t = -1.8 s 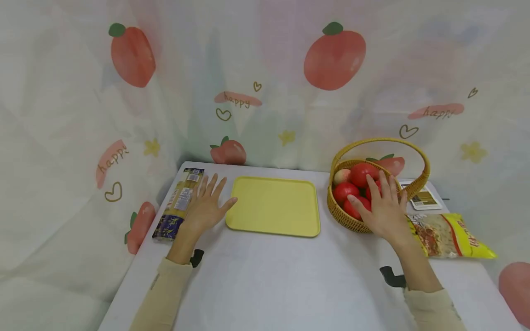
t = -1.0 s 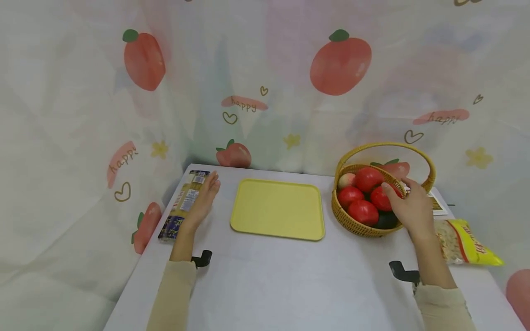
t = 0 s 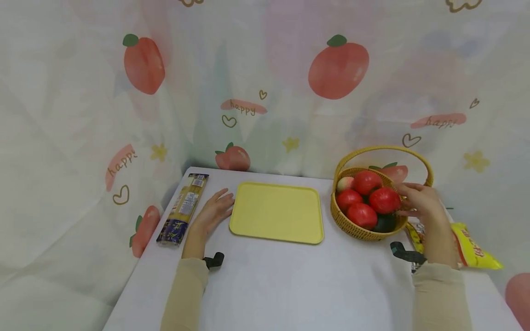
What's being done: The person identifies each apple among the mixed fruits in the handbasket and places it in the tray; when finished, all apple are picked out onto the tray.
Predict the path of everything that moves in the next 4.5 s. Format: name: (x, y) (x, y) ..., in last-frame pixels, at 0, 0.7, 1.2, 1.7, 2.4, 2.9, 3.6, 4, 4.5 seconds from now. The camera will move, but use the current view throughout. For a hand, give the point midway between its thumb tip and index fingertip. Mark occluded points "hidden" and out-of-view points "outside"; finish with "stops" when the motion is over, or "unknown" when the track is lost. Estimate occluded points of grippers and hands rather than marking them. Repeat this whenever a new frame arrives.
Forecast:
red apple: (384, 200) (383, 202) (389, 207) (391, 204) (386, 191) (365, 187) (328, 181) (310, 181) (291, 178)
left hand: (238, 195) (242, 203) stops
right hand: (407, 183) (403, 187) (406, 191) (409, 189) (404, 178) (383, 174) (345, 169) (326, 170) (305, 168)

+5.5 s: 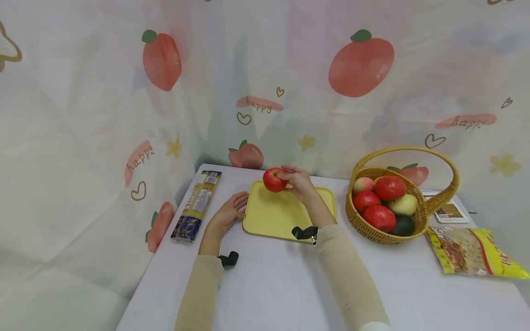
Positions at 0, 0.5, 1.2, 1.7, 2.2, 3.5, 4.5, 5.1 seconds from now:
red apple: (276, 179) (269, 184) (267, 188) stops
right hand: (289, 170) (282, 174) (282, 176) (298, 164) (324, 155) (407, 163) (408, 175) (404, 178)

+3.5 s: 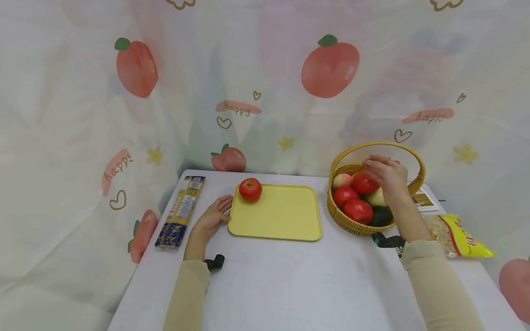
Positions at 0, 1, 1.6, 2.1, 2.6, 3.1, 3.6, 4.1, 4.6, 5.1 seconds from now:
red apple: (365, 183) (365, 183) (365, 183) (365, 183) (362, 180) (362, 179) (363, 180) (353, 182) (333, 183) (310, 181)
right hand: (378, 157) (381, 169) (378, 172) (380, 173) (381, 172) (379, 171) (378, 173) (372, 174) (351, 177) (327, 174)

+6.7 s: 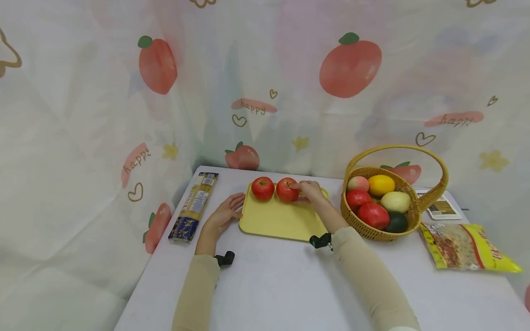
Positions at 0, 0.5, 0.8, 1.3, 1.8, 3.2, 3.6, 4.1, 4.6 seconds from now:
right hand: (303, 184) (311, 179) (316, 172) (335, 165) (353, 169) (386, 189) (382, 195) (378, 200) (384, 197)

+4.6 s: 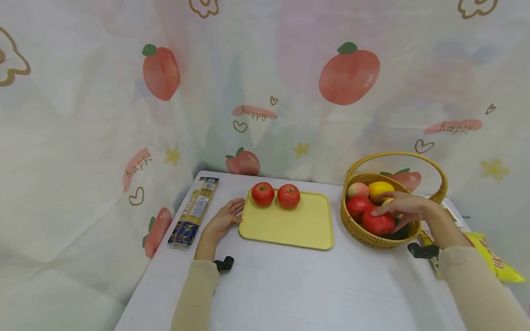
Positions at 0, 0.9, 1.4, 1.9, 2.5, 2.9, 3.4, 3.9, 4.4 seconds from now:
red apple: (378, 221) (368, 201) (357, 199) (334, 197) (299, 201) (283, 202) (267, 208) (260, 214) (260, 216)
right hand: (383, 204) (380, 188) (370, 190) (346, 190) (309, 195) (293, 198) (278, 202) (269, 206) (269, 210)

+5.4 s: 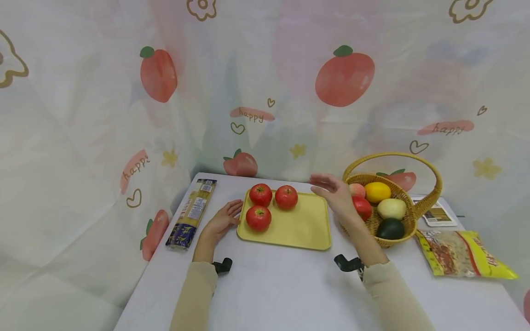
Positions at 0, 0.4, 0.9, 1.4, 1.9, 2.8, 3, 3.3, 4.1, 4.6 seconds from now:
red apple: (361, 209) (361, 209) (361, 209) (361, 209) (357, 209) (359, 209) (361, 203) (363, 197) (347, 195) (323, 197)
right hand: (321, 182) (358, 176) (377, 179) (369, 194) (363, 202) (370, 194) (375, 187) (380, 183) (368, 182) (343, 185)

